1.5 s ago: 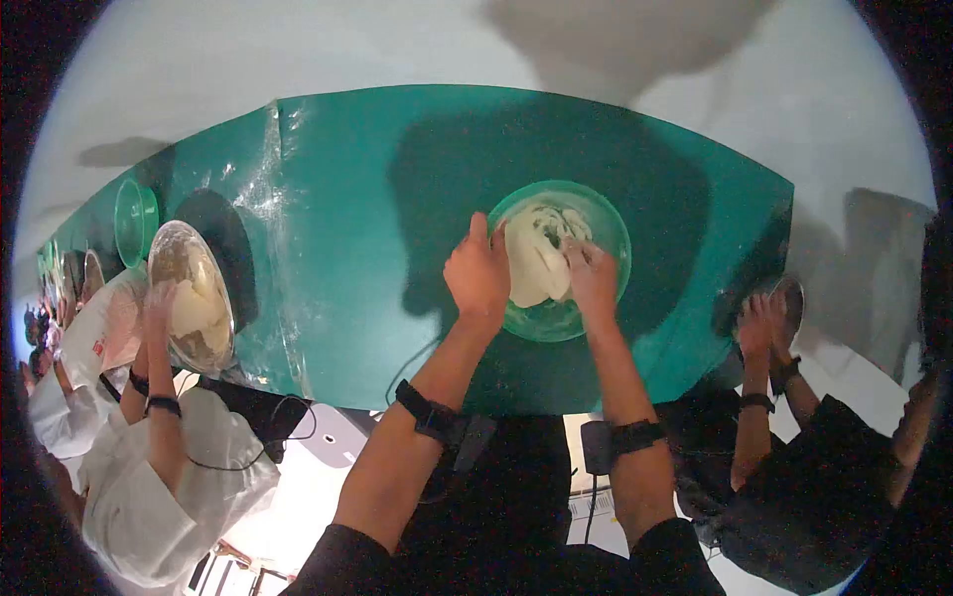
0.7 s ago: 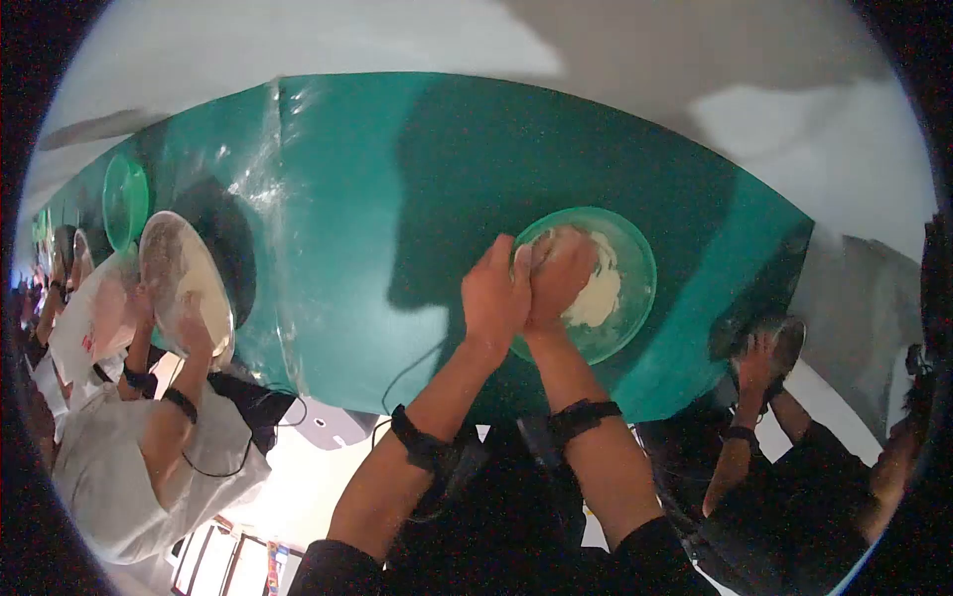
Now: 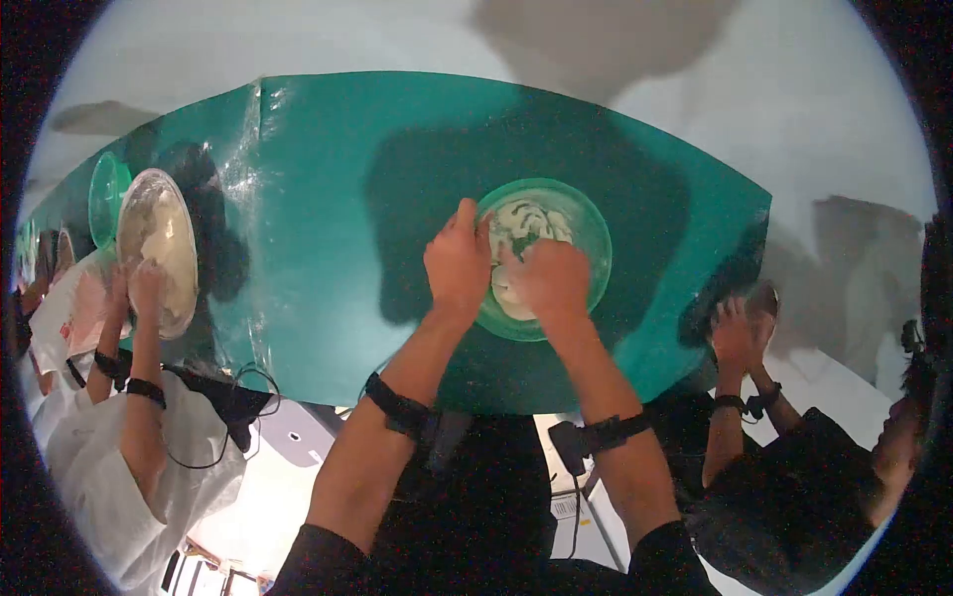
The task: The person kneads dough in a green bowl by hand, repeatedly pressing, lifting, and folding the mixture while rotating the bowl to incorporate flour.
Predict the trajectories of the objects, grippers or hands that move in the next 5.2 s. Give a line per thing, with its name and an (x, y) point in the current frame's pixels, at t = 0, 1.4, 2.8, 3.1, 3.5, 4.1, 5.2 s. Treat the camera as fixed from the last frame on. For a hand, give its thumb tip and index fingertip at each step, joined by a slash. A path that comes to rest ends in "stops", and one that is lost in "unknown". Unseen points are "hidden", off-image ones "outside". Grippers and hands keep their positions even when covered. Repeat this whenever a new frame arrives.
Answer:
green plastic bowl: (538, 259) (543, 274) (543, 281) (530, 307) (529, 309) (530, 300) (514, 299)
pale dough: (524, 268) (538, 273) (525, 269) (519, 309) (532, 302) (538, 294) (511, 303)
left hand: (484, 219)/(470, 224) (489, 238)/(477, 235) (493, 238)/(478, 237) (504, 257)/(491, 241) (500, 257)/(484, 251) (502, 254)/(483, 256) (502, 237)/(491, 211)
right hand: (516, 263)/(532, 257) (509, 280)/(521, 272) (517, 240)/(531, 236) (488, 329)/(508, 311) (487, 320)/(506, 307) (488, 297)/(500, 275) (509, 292)/(519, 254)

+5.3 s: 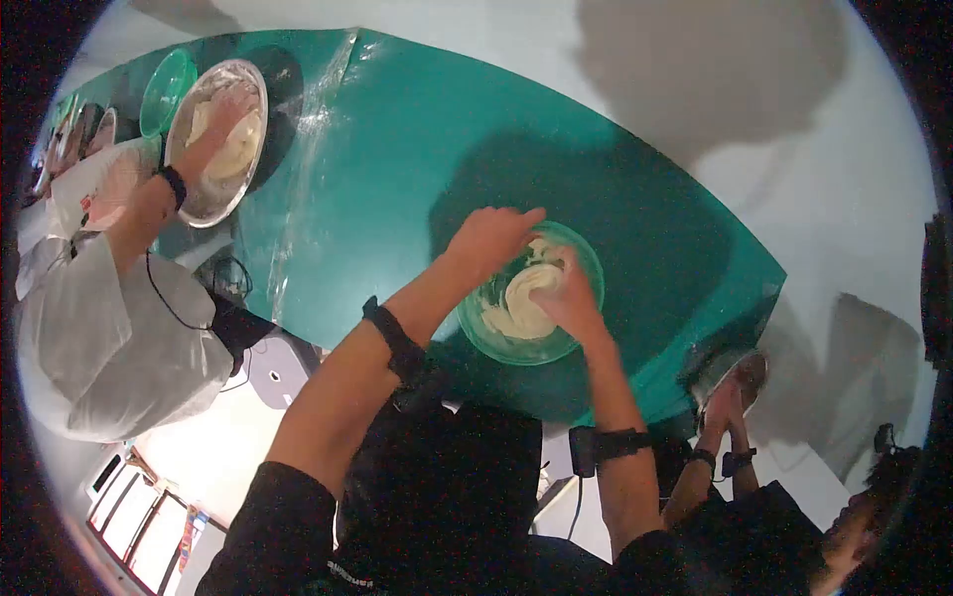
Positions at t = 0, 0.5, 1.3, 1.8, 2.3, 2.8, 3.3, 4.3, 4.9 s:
pale dough: (529, 299) (518, 310) (526, 297) (525, 302) (518, 305) (520, 310) (533, 301) (519, 317) (535, 309)
left hand: (536, 241)/(537, 217) (545, 246)/(547, 228) (548, 243)/(544, 224) (533, 240)/(520, 227) (515, 253)/(504, 243) (520, 257)/(511, 247) (525, 255)/(511, 251) (529, 256)/(518, 244) (532, 259)/(521, 244)
right hand: (533, 284)/(545, 268) (531, 308)/(542, 291) (503, 272)/(519, 248) (531, 243)/(536, 256) (510, 289)/(525, 296) (507, 297)/(522, 297) (504, 279)/(525, 270) (496, 308)/(505, 303) (479, 318)/(485, 316)

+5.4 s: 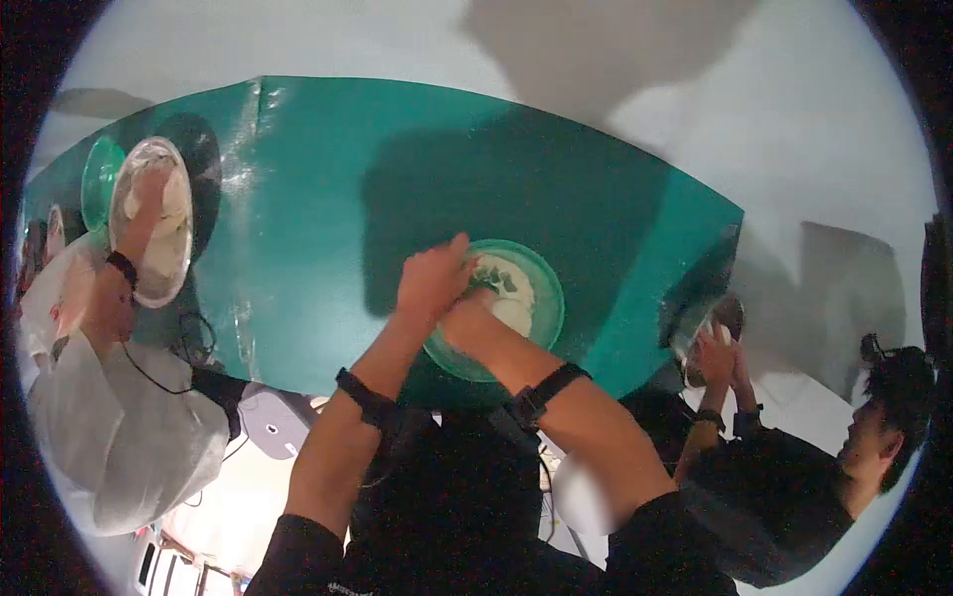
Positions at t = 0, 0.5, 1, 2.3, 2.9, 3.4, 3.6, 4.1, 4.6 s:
green plastic bowl: (493, 310) (494, 312) (498, 312) (498, 315) (501, 313) (492, 318) (496, 320) (502, 325) (502, 327)
pale dough: (497, 308) (483, 315) (494, 306) (501, 313) (502, 303) (482, 319) (489, 323) (492, 320) (492, 332)
left hand: (474, 259)/(460, 249) (471, 263)/(458, 254) (471, 269)/(460, 260) (460, 281)/(444, 279) (466, 283)/(451, 281) (442, 293)/(428, 293) (453, 286)/(439, 285) (466, 287)/(454, 282) (475, 284)/(461, 280)
right hand: (449, 324)/(451, 310) (485, 330)/(490, 325) (463, 330)/(463, 306) (471, 337)/(476, 321) (461, 303)/(466, 288) (471, 309)/(480, 292) (468, 348)/(466, 325) (482, 292)/(489, 284) (477, 317)/(480, 311)

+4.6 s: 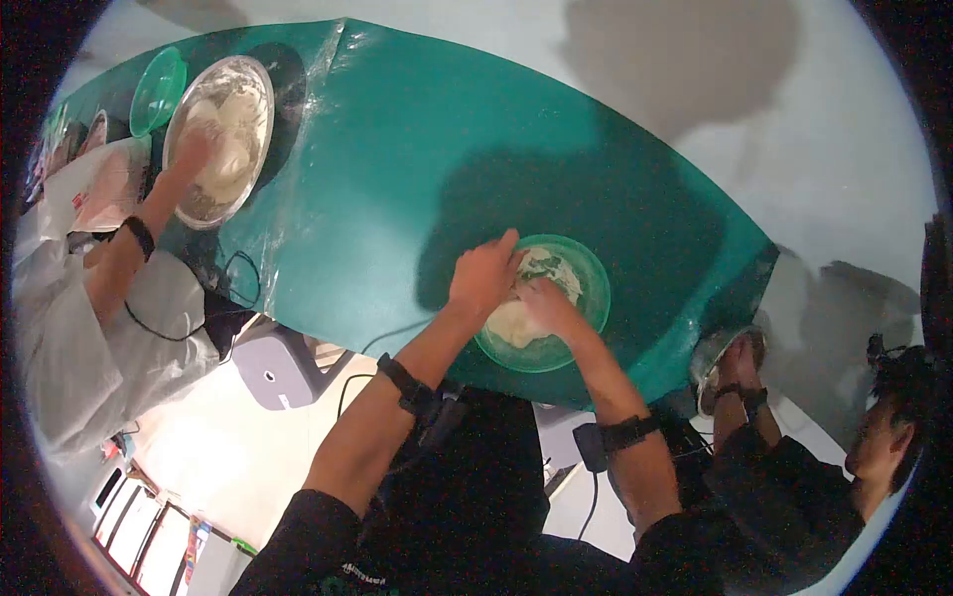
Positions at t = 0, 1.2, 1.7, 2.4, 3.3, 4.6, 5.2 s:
green plastic bowl: (541, 302) (547, 302) (549, 307) (552, 299) (535, 334) (561, 291) (556, 296)
pale dough: (526, 310) (544, 298) (534, 310) (550, 299) (522, 328) (554, 286) (552, 282)
left hand: (521, 254)/(508, 248) (526, 248)/(509, 253) (530, 248)/(511, 252) (527, 246)/(516, 254) (504, 290)/(487, 292) (510, 243)/(503, 268) (499, 240)/(492, 266)
right hand: (514, 291)/(517, 288) (540, 251)/(537, 262) (535, 284)/(540, 295) (509, 280)/(526, 269) (517, 303)/(529, 303) (501, 280)/(512, 270) (517, 260)/(525, 263)

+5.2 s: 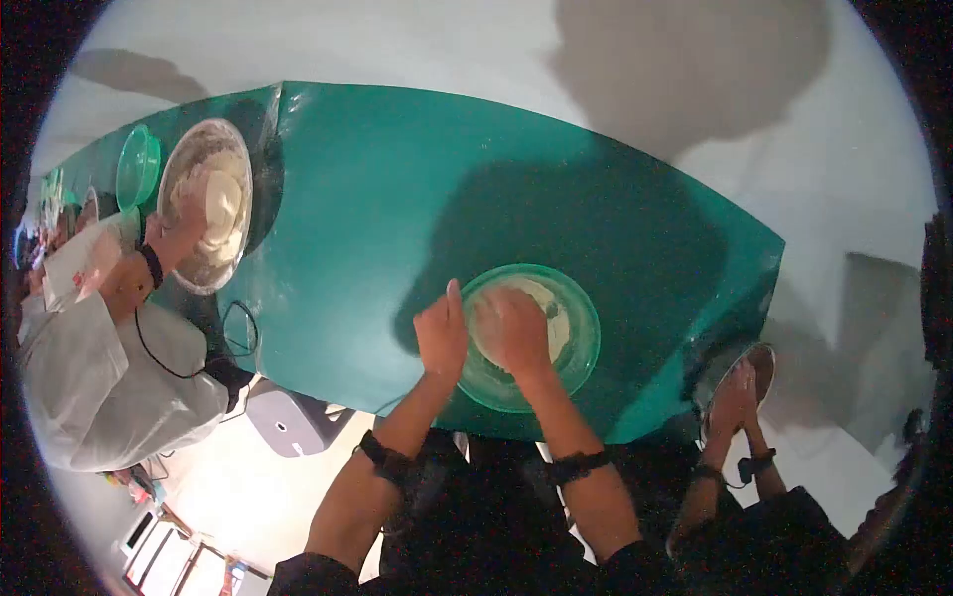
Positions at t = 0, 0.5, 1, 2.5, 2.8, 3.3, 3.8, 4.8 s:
green plastic bowl: (526, 338) (521, 310) (517, 299) (520, 313) (517, 305) (489, 338) (469, 339) (476, 319)
pale dough: (520, 323) (520, 291) (526, 293) (515, 303) (507, 295) (477, 327) (463, 333) (463, 315)
left hand: (455, 287)/(455, 314) (486, 243)/(473, 270) (479, 246)/(473, 272) (450, 300)/(456, 322) (446, 301)/(455, 322) (424, 347)/(429, 373) (417, 308)/(404, 321) (404, 311)/(414, 326)
right hand: (479, 305)/(489, 306) (499, 324)/(511, 312) (469, 312)/(474, 289) (477, 284)/(489, 284) (472, 283)/(487, 270) (500, 311)/(508, 305) (455, 315)/(466, 306) (487, 297)/(496, 292)

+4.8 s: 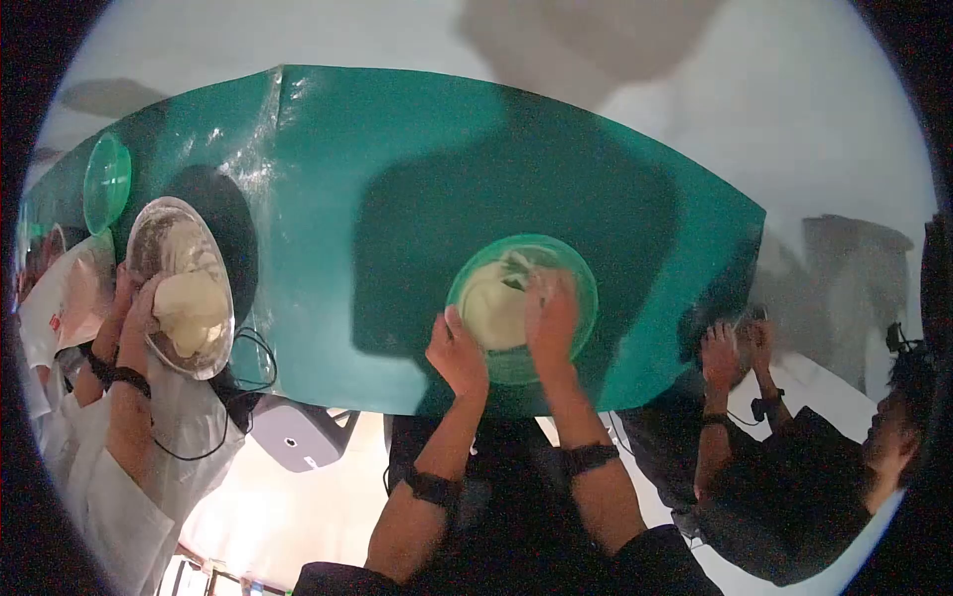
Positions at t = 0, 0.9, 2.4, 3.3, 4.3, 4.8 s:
green plastic bowl: (523, 308) (526, 305) (538, 292) (539, 281) (540, 270) (537, 301)
pale dough: (502, 305) (504, 300) (526, 301) (532, 275) (528, 259) (523, 292)
left hand: (450, 309)/(457, 322) (452, 314)/(461, 328) (478, 273)/(471, 297) (475, 263)/(469, 289) (480, 259)/(475, 281) (479, 295)/(466, 309)
right hand: (526, 285)/(531, 280) (498, 265)/(504, 258) (500, 277)/(509, 287) (486, 264)/(498, 251) (501, 234)/(507, 228) (534, 255)/(536, 253)

